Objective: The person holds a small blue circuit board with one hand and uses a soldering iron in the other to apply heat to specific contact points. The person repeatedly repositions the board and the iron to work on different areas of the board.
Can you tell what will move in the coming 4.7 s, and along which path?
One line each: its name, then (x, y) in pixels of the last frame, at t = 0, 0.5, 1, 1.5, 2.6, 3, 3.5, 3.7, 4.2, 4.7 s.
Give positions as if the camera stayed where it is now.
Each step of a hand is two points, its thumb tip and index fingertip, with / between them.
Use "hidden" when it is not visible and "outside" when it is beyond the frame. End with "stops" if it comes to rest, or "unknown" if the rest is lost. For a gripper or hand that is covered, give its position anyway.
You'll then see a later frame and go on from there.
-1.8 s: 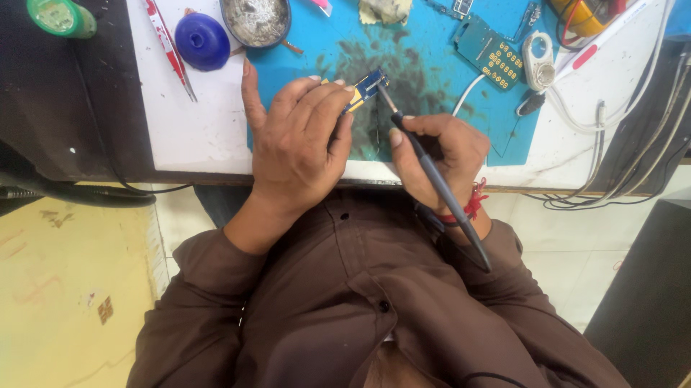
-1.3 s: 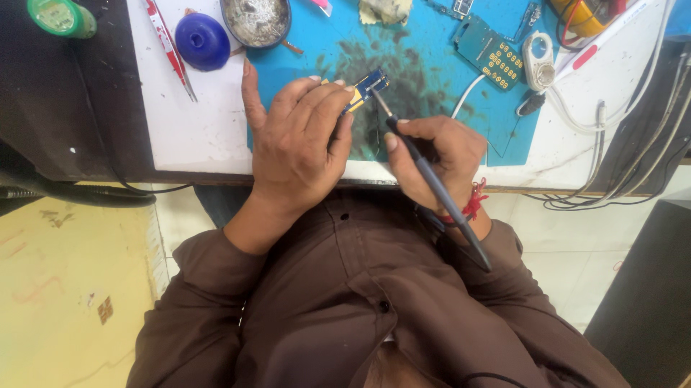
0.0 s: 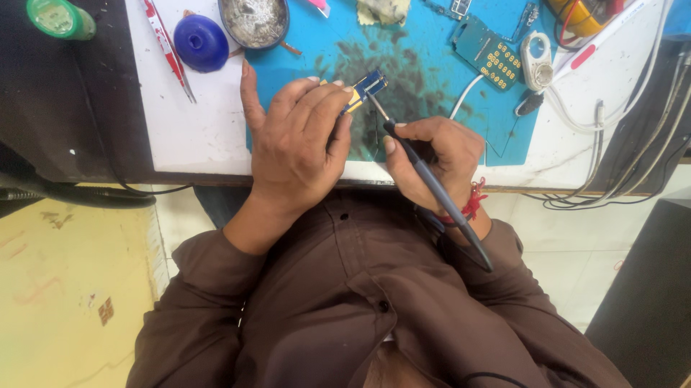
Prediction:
small blue circuit board: (351, 100) (352, 101) (352, 100) (352, 101) (348, 108) (365, 116) (362, 108) (358, 109) (368, 122) (366, 121)
grey soldering iron: (422, 168) (422, 167) (422, 167) (425, 165) (440, 156) (443, 159) (446, 160) (454, 165) (421, 165) (417, 167)
left hand: (344, 117)/(346, 91) (345, 118)/(347, 92) (344, 118)/(347, 92) (344, 117)/(346, 92) (355, 121)/(346, 91) (370, 158)/(361, 101) (378, 157)/(358, 99) (388, 164)/(357, 105) (343, 133)/(335, 110) (347, 132)/(342, 103)
right hand: (389, 137)/(403, 130) (391, 138)/(404, 131) (393, 137)/(406, 128) (396, 132)/(409, 125) (413, 116)/(427, 109) (418, 118)/(431, 114) (420, 122)/(431, 114) (420, 129)/(430, 123) (385, 141)/(397, 131) (382, 139)/(395, 133)

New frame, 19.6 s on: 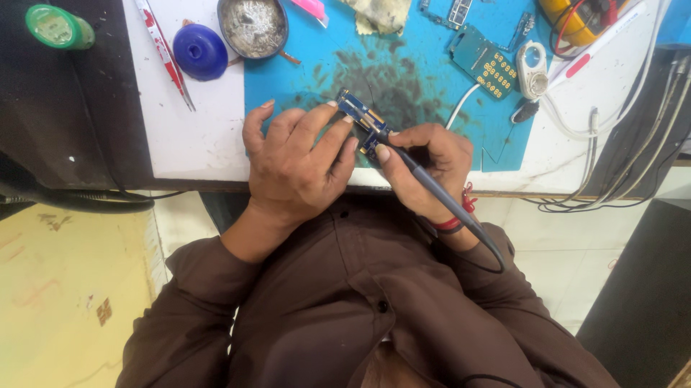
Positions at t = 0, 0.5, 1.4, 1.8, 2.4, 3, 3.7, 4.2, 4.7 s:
grey soldering iron: (421, 175) (422, 175) (424, 175) (426, 175) (427, 177) (422, 177) (430, 173) (429, 161) (420, 177)
right hand: (384, 149)/(396, 141) (385, 149)/(397, 141) (388, 148)/(400, 143) (390, 147)/(401, 142) (393, 149)/(403, 144) (387, 149)/(399, 144) (397, 142)/(408, 135) (400, 126)/(412, 121) (398, 148)/(396, 131)

